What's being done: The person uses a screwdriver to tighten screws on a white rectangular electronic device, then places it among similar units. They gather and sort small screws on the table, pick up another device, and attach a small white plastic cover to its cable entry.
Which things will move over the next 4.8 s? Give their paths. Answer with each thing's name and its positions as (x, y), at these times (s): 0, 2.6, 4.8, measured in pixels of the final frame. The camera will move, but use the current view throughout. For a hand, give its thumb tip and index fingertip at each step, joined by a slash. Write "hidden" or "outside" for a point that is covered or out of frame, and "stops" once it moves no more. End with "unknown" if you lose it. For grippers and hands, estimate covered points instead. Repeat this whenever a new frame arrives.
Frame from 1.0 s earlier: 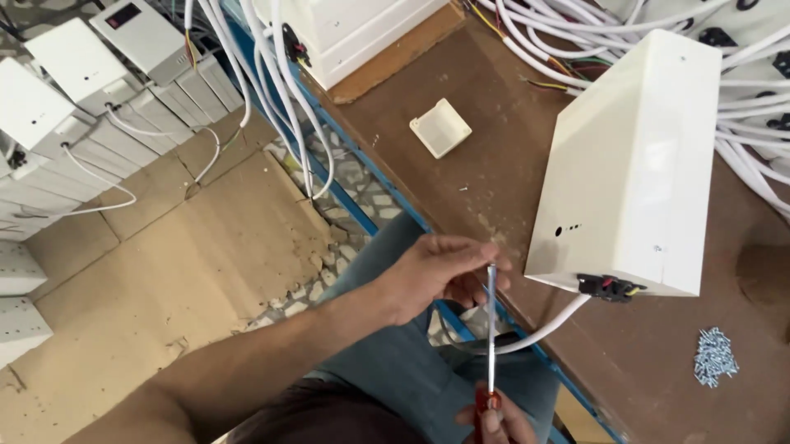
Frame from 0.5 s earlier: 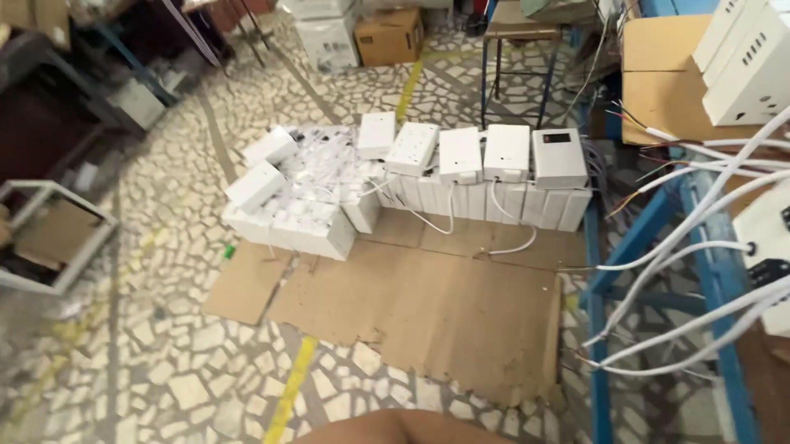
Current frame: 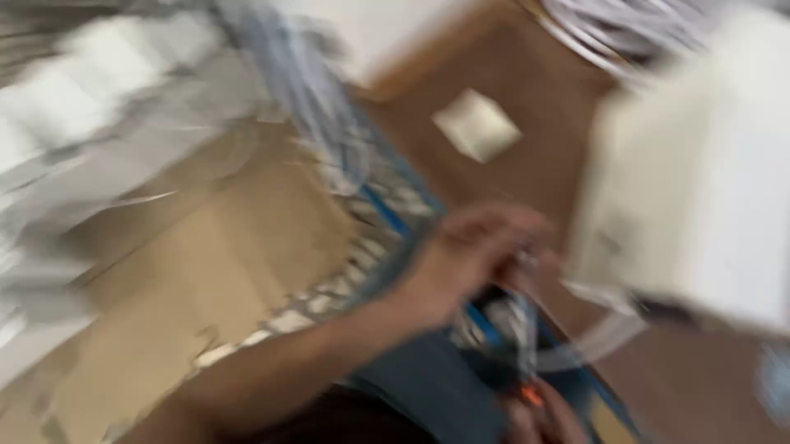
red-handled screwdriver: (528, 380) outside outside
small white plastic cover: (476, 125) (661, 373) (693, 322)
small silver screw: hidden (618, 369) (659, 337)
left hand: (514, 218)/(538, 224) (630, 366)/(618, 336) outside
right hand: (519, 409)/(523, 382) outside outside

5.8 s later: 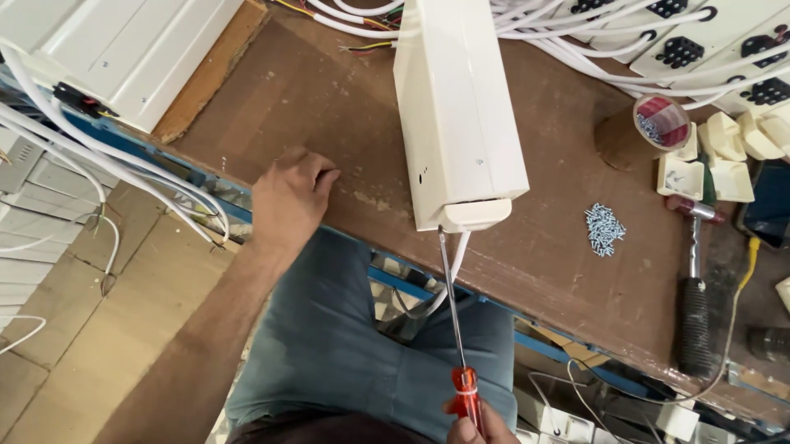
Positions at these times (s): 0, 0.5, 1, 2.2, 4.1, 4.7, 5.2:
red-handled screwdriver: (463, 366) (455, 366) (443, 372) (443, 380) hidden hidden (472, 378)
small white plastic cover: (475, 215) (475, 215) (475, 215) (475, 215) (466, 215) (458, 215) (490, 230)
small silver screw: (439, 228) (426, 225) (402, 239) (401, 247) hidden hidden (464, 255)
left hand: (336, 173)/(330, 170) (353, 191)/(351, 190) (376, 222)/(381, 232) (396, 229)/(400, 238) (460, 221)/(471, 214) (449, 220)/(457, 215) (469, 277)/(491, 297)
right hand: (462, 420)/(455, 406) (450, 421)/(450, 405) (445, 421)/(446, 404) (454, 421)/(449, 412) unknown

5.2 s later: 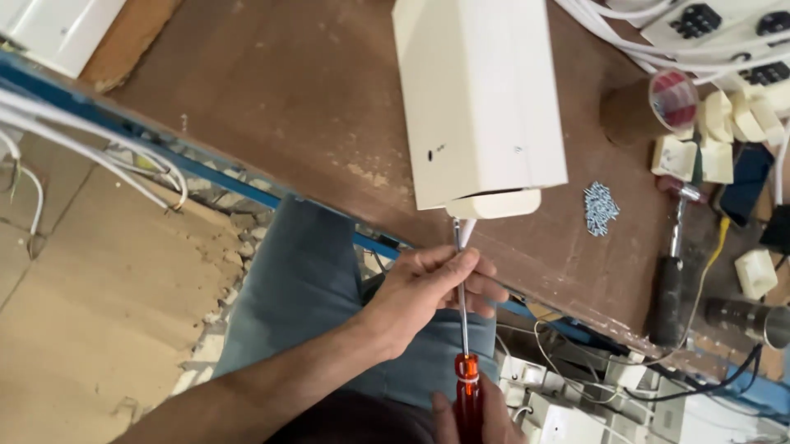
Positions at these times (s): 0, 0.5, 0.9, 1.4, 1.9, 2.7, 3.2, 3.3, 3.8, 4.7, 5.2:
red-handled screwdriver: (465, 354) (468, 350) (459, 348) (459, 356) (457, 353) (449, 350) (452, 348) (458, 355) (451, 354) (453, 344) (451, 346)
small silver screw: (456, 220) (443, 215) (436, 210) (439, 215) (441, 212) hidden hidden hidden hidden hidden hidden
left hand: (467, 252)/(489, 272) (470, 242)/(490, 267) (470, 238)/(489, 264) (466, 236)/(483, 261) (461, 234)/(479, 257) (459, 228)/(478, 251) (461, 228)/(479, 250) (462, 226)/(481, 249) (464, 224)/(483, 243) (461, 221)/(480, 235) (458, 218)/(478, 231)
right hand: (457, 393)/(468, 369) (474, 386)/(454, 377) (466, 386)/(426, 398) (473, 387)/(443, 379) (468, 382)/(434, 382) (445, 374)/(423, 362) (441, 374)/(447, 351) (449, 377)/(439, 355) (459, 378)/(428, 363) (459, 370)/(440, 347) (437, 384)/(459, 348)

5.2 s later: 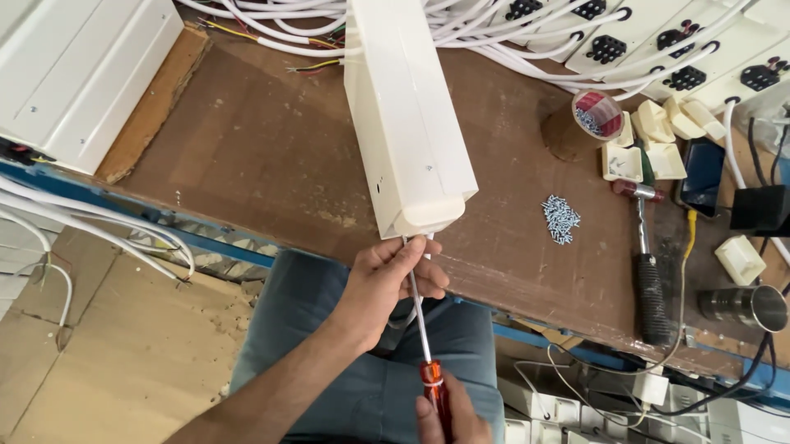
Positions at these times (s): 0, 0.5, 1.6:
left hand: (413, 242)/(436, 253) (415, 242)/(437, 256) (418, 252)/(446, 269)
right hand: (421, 401)/(442, 368) (434, 400)/(425, 382) (456, 396)/(425, 406)

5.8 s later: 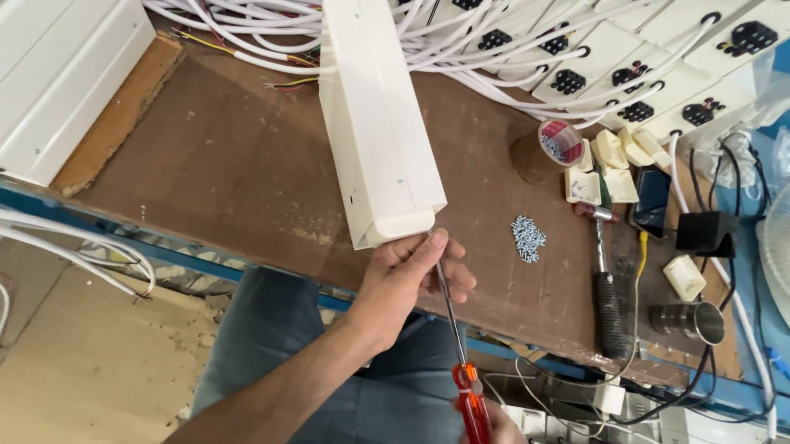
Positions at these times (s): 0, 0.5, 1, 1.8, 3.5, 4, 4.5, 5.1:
red-handled screwdriver: (463, 363) (461, 365) (464, 365) (465, 363) (400, 386) (400, 381) (387, 373) (392, 371)
left hand: (433, 236)/(455, 258) (435, 236)/(454, 259) (440, 238)/(457, 262) (434, 239)/(451, 262) (370, 273)/(399, 290) (362, 257)/(392, 272) (368, 253)/(392, 270) (377, 257)/(388, 263)

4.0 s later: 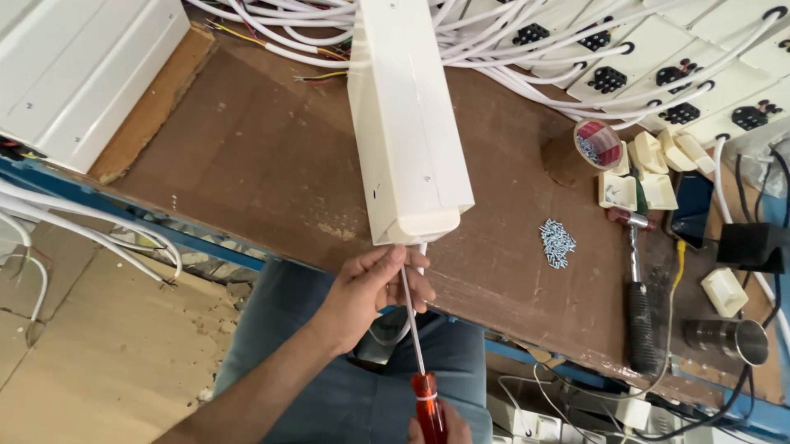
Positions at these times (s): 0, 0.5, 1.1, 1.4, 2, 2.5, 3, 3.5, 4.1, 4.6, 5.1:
left hand: (392, 249)/(423, 266) (399, 246)/(423, 263) (408, 250)/(419, 257) (404, 257)/(421, 262) stops

